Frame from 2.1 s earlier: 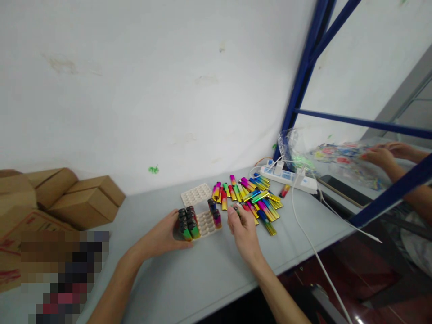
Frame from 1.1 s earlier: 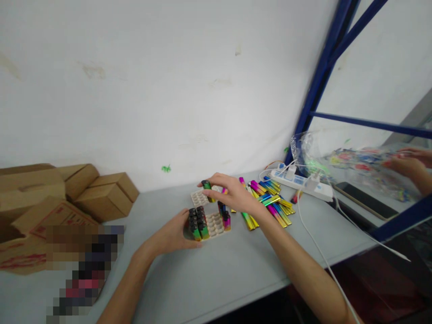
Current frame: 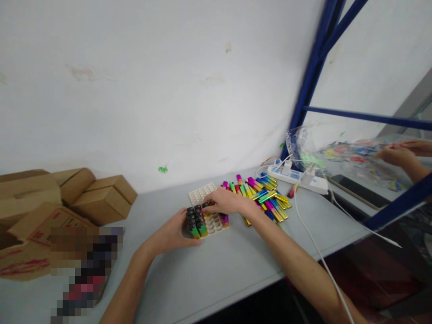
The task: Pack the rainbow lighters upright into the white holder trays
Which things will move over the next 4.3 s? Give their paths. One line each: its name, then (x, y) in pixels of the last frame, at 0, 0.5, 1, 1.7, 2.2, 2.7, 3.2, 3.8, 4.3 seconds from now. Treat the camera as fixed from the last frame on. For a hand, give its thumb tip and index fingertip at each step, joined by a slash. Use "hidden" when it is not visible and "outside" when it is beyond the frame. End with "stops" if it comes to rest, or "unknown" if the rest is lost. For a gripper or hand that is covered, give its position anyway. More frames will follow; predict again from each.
red and gold lighter: (231, 200) (231, 200) (230, 193) (223, 181) (221, 188) (221, 185) (208, 204) (207, 210) (207, 212)
right hand: (203, 212)/(205, 211) (230, 190)/(230, 190) (233, 197)/(232, 189) (219, 175)/(218, 189) (216, 181)/(222, 195) (217, 172)/(207, 187) (202, 203)/(206, 197) (205, 212)/(206, 203) (203, 209)/(206, 207)

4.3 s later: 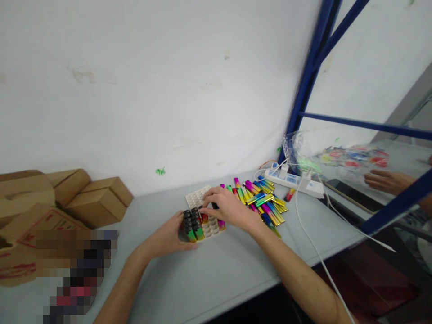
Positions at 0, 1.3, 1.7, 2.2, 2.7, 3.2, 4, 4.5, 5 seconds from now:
magenta and gold lighter: (222, 191) (222, 191) (220, 190) (221, 181) (213, 190) (218, 190) (212, 187) (204, 213) (204, 217)
right hand: (199, 212)/(203, 210) (220, 190)/(223, 187) (224, 190)/(223, 189) (215, 187)/(221, 182) (205, 197)/(212, 195) (205, 187)/(217, 201) (207, 190)/(204, 189) (202, 218)/(201, 211) (202, 222)/(202, 213)

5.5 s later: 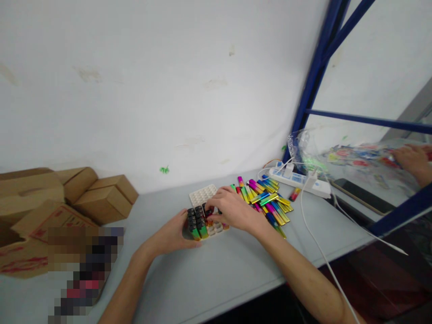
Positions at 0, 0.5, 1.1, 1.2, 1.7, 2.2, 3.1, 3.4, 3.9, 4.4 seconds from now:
green and gold lighter: (248, 218) (248, 218) (241, 206) (245, 201) (239, 206) (240, 209) (224, 212) (214, 218) (212, 221) (210, 224)
right hand: (208, 220)/(207, 211) (227, 193)/(228, 191) (247, 210)/(242, 209) (246, 206)/(244, 208) (234, 196)/(237, 213) (236, 195)/(239, 214) (222, 214)/(220, 204) (210, 222)/(213, 214) (208, 224)/(213, 217) (215, 221)/(214, 212)

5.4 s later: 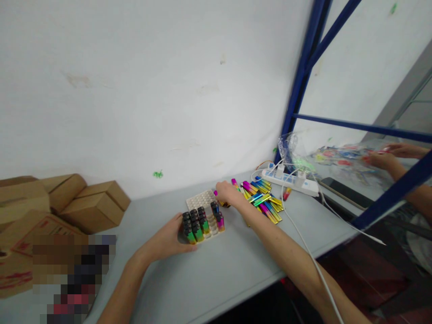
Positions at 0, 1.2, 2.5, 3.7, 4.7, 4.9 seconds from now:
magenta and gold lighter: (217, 194) (226, 180) (215, 191) (209, 224) (206, 230) (206, 230)
right hand: (221, 194)/(218, 191) (222, 181)/(223, 184) (211, 195)/(208, 195) (210, 228)/(198, 214) (225, 201)/(223, 199) (223, 193)/(223, 195)

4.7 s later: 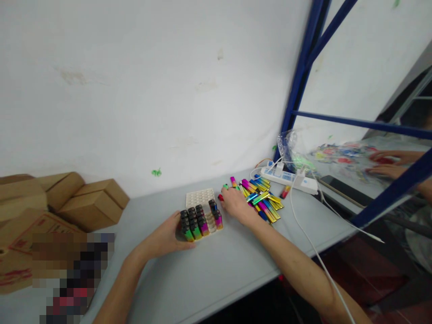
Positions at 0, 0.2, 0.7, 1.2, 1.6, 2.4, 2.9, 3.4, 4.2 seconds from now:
red and gold lighter: (221, 198) (223, 188) (225, 185) (224, 189) (221, 185) (206, 197) (206, 207) stops
right hand: (224, 200)/(222, 198) (222, 191)/(222, 193) (213, 183)/(225, 195) (213, 189)/(222, 200) (211, 184)/(215, 189) (204, 194)/(204, 193) (208, 205)/(206, 207) (205, 210)/(204, 212) (226, 189)/(225, 187)

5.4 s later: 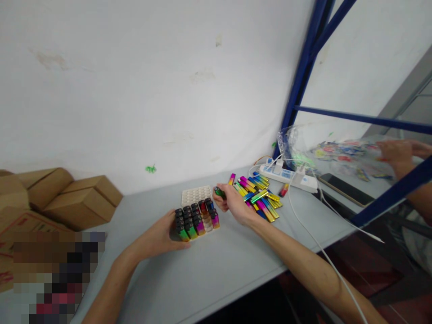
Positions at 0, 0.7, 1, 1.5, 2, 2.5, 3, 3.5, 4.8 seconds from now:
green and gold lighter: (220, 193) (216, 194) (205, 203) (205, 210) (205, 212) (205, 211) (205, 211) (205, 211) hidden
red and gold lighter: hidden hidden hidden hidden hidden (230, 193) (224, 188) (224, 186) (205, 207)
right hand: (214, 186)/(223, 200) (209, 190)/(208, 187) (203, 198)/(204, 193) (201, 211)/(199, 205) (201, 209)/(201, 205) (231, 186)/(230, 186) (222, 192)/(224, 193) (218, 175)/(223, 194) (203, 203)/(203, 196)

